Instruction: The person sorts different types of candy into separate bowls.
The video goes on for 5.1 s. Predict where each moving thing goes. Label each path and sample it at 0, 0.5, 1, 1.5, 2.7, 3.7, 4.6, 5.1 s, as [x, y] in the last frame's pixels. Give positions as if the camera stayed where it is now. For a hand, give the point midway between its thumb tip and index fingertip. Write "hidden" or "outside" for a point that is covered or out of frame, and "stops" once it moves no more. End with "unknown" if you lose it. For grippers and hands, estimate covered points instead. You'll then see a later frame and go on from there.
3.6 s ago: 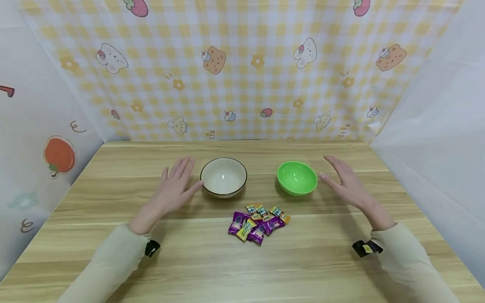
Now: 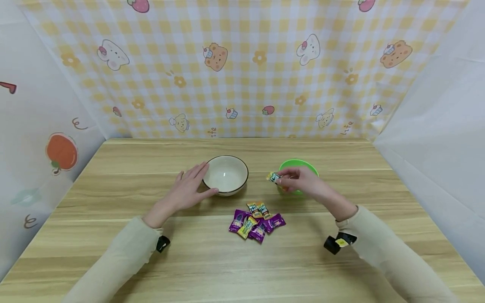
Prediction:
yellow-orange wrapped candy: [275, 178] [259, 177] [245, 172] [236, 165] [221, 179] stops
right hand: [274, 179] [256, 178] [242, 173] [233, 166] [246, 171] [262, 202] [257, 210] [259, 209]

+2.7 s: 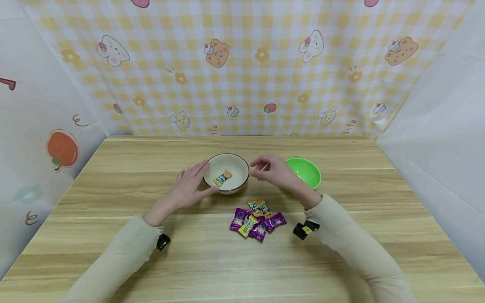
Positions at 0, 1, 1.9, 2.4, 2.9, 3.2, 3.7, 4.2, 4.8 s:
yellow-orange wrapped candy: [264, 209] [264, 209] [260, 207] [265, 204] [267, 200] [267, 191] [258, 182] [247, 173] [240, 163]
right hand: [247, 170] [263, 201] [258, 209] [260, 208] [260, 198] [260, 189] [250, 180] [240, 172] [232, 160]

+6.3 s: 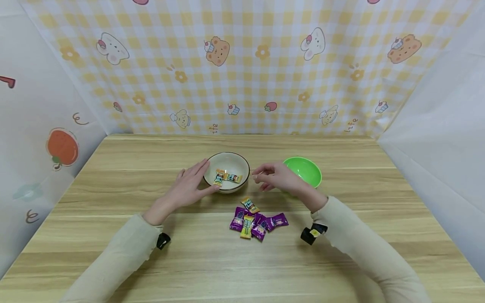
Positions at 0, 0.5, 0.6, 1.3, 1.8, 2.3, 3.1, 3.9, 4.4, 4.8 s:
yellow-orange wrapped candy: [250, 205] [250, 205] [250, 205] [250, 205] [249, 204] [253, 204] [259, 197] [259, 172] [248, 161] [239, 159]
right hand: [251, 177] [252, 189] [251, 191] [245, 199] [244, 203] [247, 203] [254, 193] [253, 168] [242, 157] [234, 156]

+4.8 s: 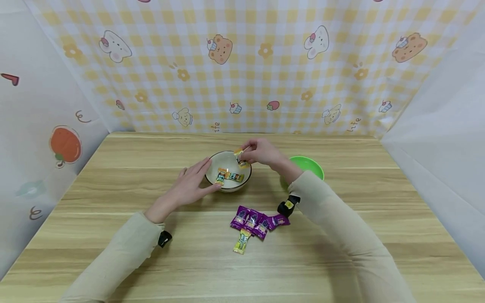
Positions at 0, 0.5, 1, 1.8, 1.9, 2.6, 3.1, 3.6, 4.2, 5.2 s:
yellow-orange wrapped candy: [241, 158] [233, 162] [227, 178] stops
bright yellow wrapped candy: [242, 242] [242, 242] [242, 242] [242, 242] [242, 242] [242, 242] [241, 244] [241, 244] [241, 238] [247, 207]
right hand: [236, 155] [228, 159] [232, 160] [242, 199] [242, 206] [236, 232] [238, 242] [239, 248] [239, 243] [244, 211]

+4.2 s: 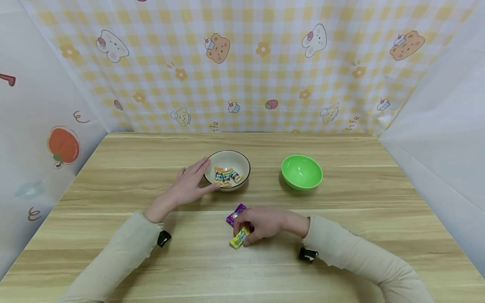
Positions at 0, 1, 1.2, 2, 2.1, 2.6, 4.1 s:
bright yellow wrapped candy: [240, 237] [245, 206] [247, 197] [243, 164] [242, 160] [234, 158] [229, 174]
right hand: [238, 242] [243, 210] [245, 201] [240, 167] [238, 164] [231, 161] [266, 169]

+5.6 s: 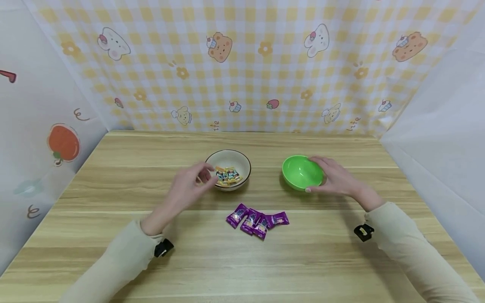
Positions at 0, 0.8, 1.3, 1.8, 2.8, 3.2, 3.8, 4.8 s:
purple wrapped candy: [237, 215] [237, 215] [238, 214] [240, 213] [248, 203] [260, 194] [281, 179] [299, 177]
left hand: [214, 177] [230, 211] [239, 212] [240, 216] [248, 204] [260, 194] [283, 178] [291, 172]

